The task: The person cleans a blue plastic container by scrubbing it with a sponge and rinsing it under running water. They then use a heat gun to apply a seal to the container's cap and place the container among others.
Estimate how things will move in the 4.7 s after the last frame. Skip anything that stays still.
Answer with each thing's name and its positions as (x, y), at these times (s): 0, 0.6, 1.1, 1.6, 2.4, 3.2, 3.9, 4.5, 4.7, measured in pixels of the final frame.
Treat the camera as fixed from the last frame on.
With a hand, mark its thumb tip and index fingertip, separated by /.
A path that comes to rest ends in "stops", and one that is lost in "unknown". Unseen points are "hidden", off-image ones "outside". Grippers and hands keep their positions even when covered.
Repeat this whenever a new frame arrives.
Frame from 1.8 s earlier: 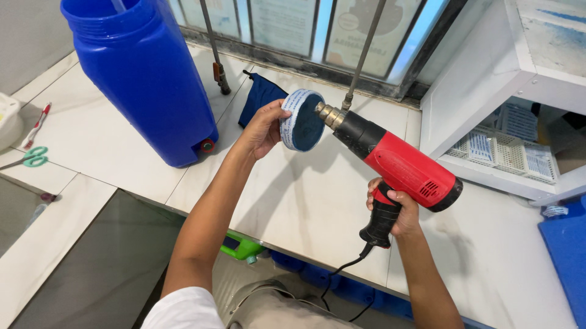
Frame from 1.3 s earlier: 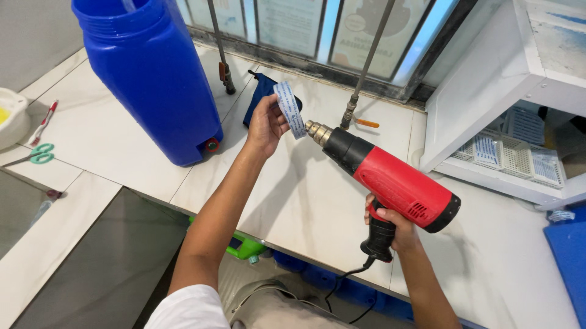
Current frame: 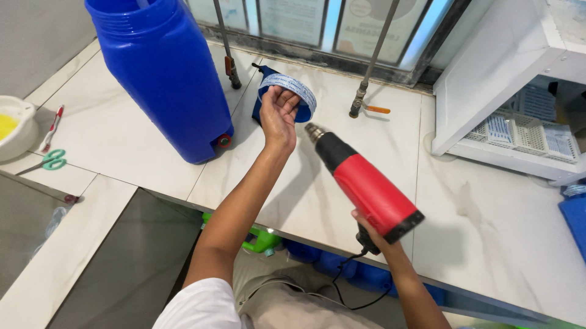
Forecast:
red and black heat gun: (364, 187) (384, 171) (352, 149) (345, 176) outside (540, 182) (329, 146) (329, 148) (319, 147)
round blue container cap: (288, 95) (290, 102) (275, 123) (259, 150) (259, 161) stops
small printed plastic seal: hidden hidden hidden hidden hidden (447, 134) (230, 148) (229, 138) (229, 139)
left hand: (270, 89)/(285, 86) (300, 136)/(309, 126) (276, 154)/(285, 146) (258, 174)/(269, 164) (487, 130)/(487, 130) (407, 141)/(403, 132) (232, 154)/(226, 149) (240, 151)/(241, 148) (244, 151)/(244, 149)
right hand: (353, 212)/(362, 205) (371, 206)/(371, 196) (347, 184)/(346, 174) (349, 204)/(346, 202) outside/(584, 258) (534, 216)/(510, 187) (339, 176)/(323, 166) (336, 176)/(322, 164) (328, 174)/(316, 171)

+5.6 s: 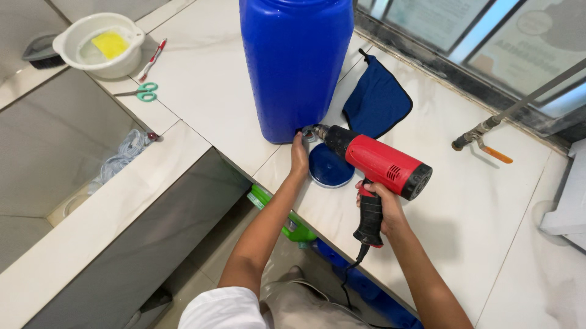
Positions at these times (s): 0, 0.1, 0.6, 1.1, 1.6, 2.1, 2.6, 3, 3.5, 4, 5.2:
red and black heat gun: (371, 158) (371, 156) (369, 162) (490, 175) outside outside outside outside (543, 83) outside outside
small printed plastic seal: hidden hidden hidden hidden hidden outside outside (552, 227) outside outside outside
left hand: (298, 133)/(305, 131) (299, 133)/(307, 131) (296, 137)/(298, 132) (347, 160)/(346, 145) outside outside outside (532, 223)/(529, 220) outside/(248, 12) outside outside
right hand: (367, 186)/(364, 179) (368, 184)/(364, 178) (367, 189)/(362, 184) (488, 223)/(475, 203) outside outside outside outside (539, 152)/(501, 138) outside outside

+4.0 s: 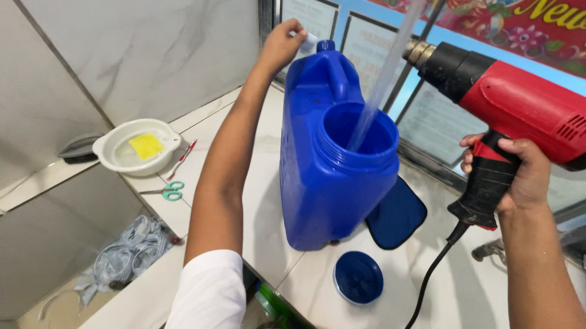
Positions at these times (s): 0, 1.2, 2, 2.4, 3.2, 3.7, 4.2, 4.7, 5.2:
red and black heat gun: (513, 99) (459, 69) (436, 41) (474, 61) outside outside outside outside hidden
small printed plastic seal: (309, 41) (332, 47) (323, 45) stops
left hand: (310, 28)/(304, 30) (337, 51)/(326, 31) (284, 3)/(289, 8) (283, 108)/(297, 90) outside outside outside outside/(532, 314) (319, 264)/(314, 250)
right hand: (508, 147)/(473, 145) (452, 90)/(434, 95) (436, 65)/(421, 74) (479, 108)/(463, 103) unknown

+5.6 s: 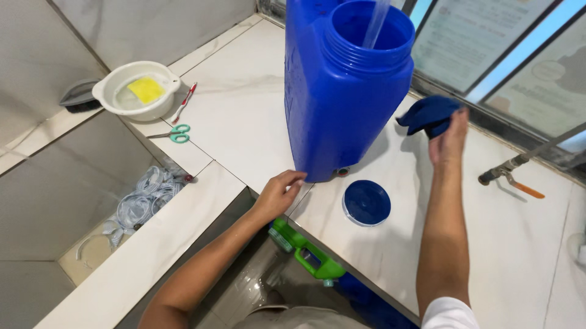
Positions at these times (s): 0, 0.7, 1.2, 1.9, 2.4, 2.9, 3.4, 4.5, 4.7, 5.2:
dark blue cloth: (428, 115) (326, 142) (398, 76) outside (387, 125) (298, 100) (311, 44) (34, 180) (48, 172) (57, 182)
left hand: (301, 181)/(306, 173) (273, 169)/(281, 162) (321, 133)/(287, 97) (307, 144)/(276, 112) (315, 137)/(288, 102) (219, 131)/(222, 106) (207, 145)/(209, 126) outside/(25, 152) (18, 143)/(35, 143) (45, 144)/(38, 139)
right hand: (457, 109)/(451, 99) (318, 155)/(331, 146) (389, 94)/(375, 86) (361, 2)/outside (374, 133)/(369, 122) (290, 118)/(295, 99) (306, 62)/(308, 38) (8, 144)/(17, 140) (16, 140)/(21, 147) outside

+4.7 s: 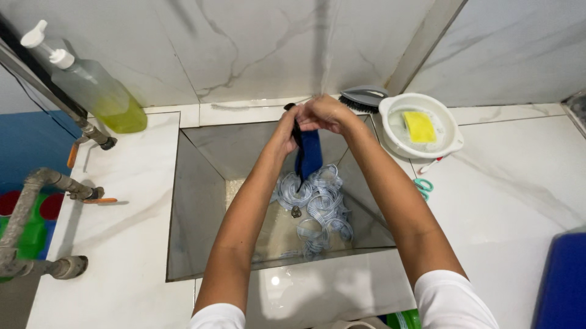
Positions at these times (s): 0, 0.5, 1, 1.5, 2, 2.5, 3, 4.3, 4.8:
dark blue cloth: (308, 148) (299, 153) (319, 129) (320, 153) (334, 178) (349, 203) (382, 219) outside outside
left hand: (297, 104)/(305, 111) (308, 114)/(305, 106) (317, 100)/(309, 89) (309, 145)/(318, 144) (318, 173)/(330, 177) (339, 183)/(344, 175) (352, 182)/(351, 168) outside outside
right hand: (304, 106)/(302, 113) (313, 94)/(307, 98) (334, 132)/(312, 124) (309, 157)/(314, 139) (317, 163)/(315, 178) (357, 190)/(348, 173) (406, 192)/(400, 188) outside outside

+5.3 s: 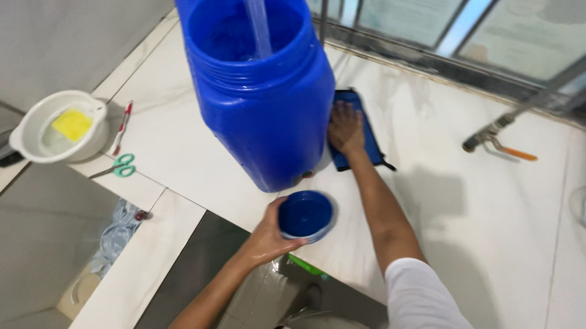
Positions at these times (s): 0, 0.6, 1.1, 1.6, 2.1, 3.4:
round blue container cap: (305, 216) (219, 200) (140, 221) (108, 244) (132, 217) (150, 116)
dark blue cloth: (353, 131) (344, 207) (232, 192) (178, 173) (201, 169) (197, 162)
left hand: (304, 243)/(280, 195) (208, 225)/(183, 189) (114, 257)/(115, 213) (87, 275)/(83, 240) (86, 242)/(105, 201) (97, 137)/(156, 112)
right hand: (331, 125)/(336, 108) (330, 200)/(323, 180) (237, 180)/(236, 161) (188, 165)/(185, 147) (205, 158)/(215, 136) (306, 80)/(305, 67)

